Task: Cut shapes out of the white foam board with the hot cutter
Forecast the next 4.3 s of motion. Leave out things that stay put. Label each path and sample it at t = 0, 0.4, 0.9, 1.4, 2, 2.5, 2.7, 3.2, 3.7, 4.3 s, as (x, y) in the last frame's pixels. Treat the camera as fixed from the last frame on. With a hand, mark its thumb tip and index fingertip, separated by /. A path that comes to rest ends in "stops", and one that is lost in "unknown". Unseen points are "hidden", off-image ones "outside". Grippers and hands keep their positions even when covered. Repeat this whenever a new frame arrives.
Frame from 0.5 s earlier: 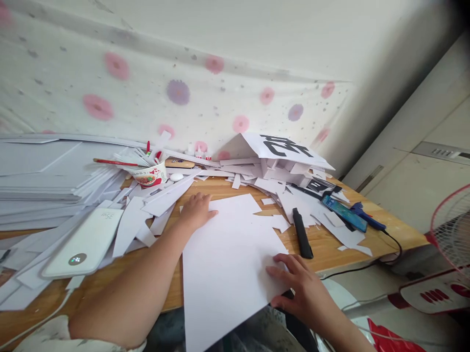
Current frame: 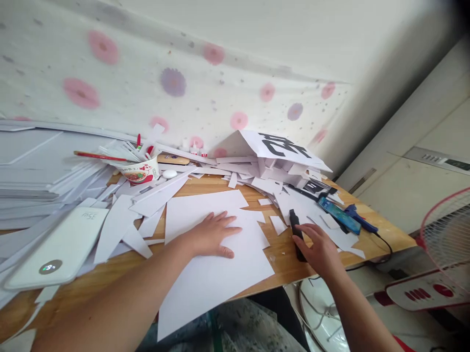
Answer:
black handheld cutter: (297, 236) (298, 236) (299, 215) (277, 236) (272, 234) (270, 234) (274, 240) (303, 278) (263, 229) (259, 231)
right hand: (294, 236)/(293, 228) (290, 229)/(289, 216) (289, 221)/(287, 221) (261, 230)/(261, 220) (259, 231)/(256, 220) (258, 233)/(254, 220) (262, 238)/(257, 225) (284, 272)/(278, 256) (251, 226)/(248, 215) (248, 229)/(243, 218)

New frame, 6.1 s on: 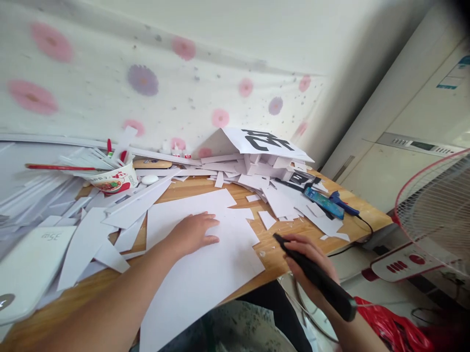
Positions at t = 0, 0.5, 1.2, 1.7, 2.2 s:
large white notched foam board: (198, 264) (200, 258) (204, 261) (205, 253) (211, 249)
black handheld cutter: (314, 275) (278, 203) stops
right hand: (288, 256)/(283, 246) (259, 254)/(254, 242) (269, 259)/(269, 243) (281, 253)/(274, 243) (275, 234)/(275, 239)

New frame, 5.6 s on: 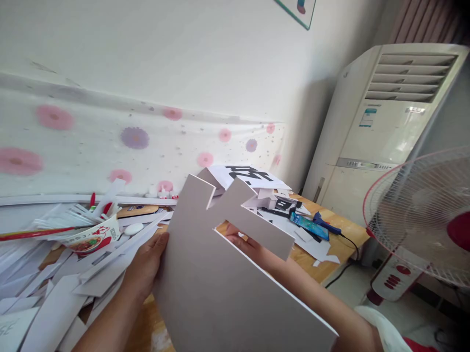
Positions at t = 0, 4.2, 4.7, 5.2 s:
large white notched foam board: (224, 288) (206, 306) (202, 310) (208, 306)

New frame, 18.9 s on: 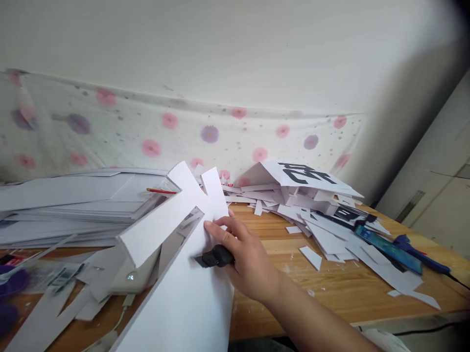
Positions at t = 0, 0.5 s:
large white notched foam board: (187, 279) (197, 261)
black handheld cutter: (219, 257) (229, 246)
right hand: (222, 253)/(204, 227) (229, 245)/(212, 218)

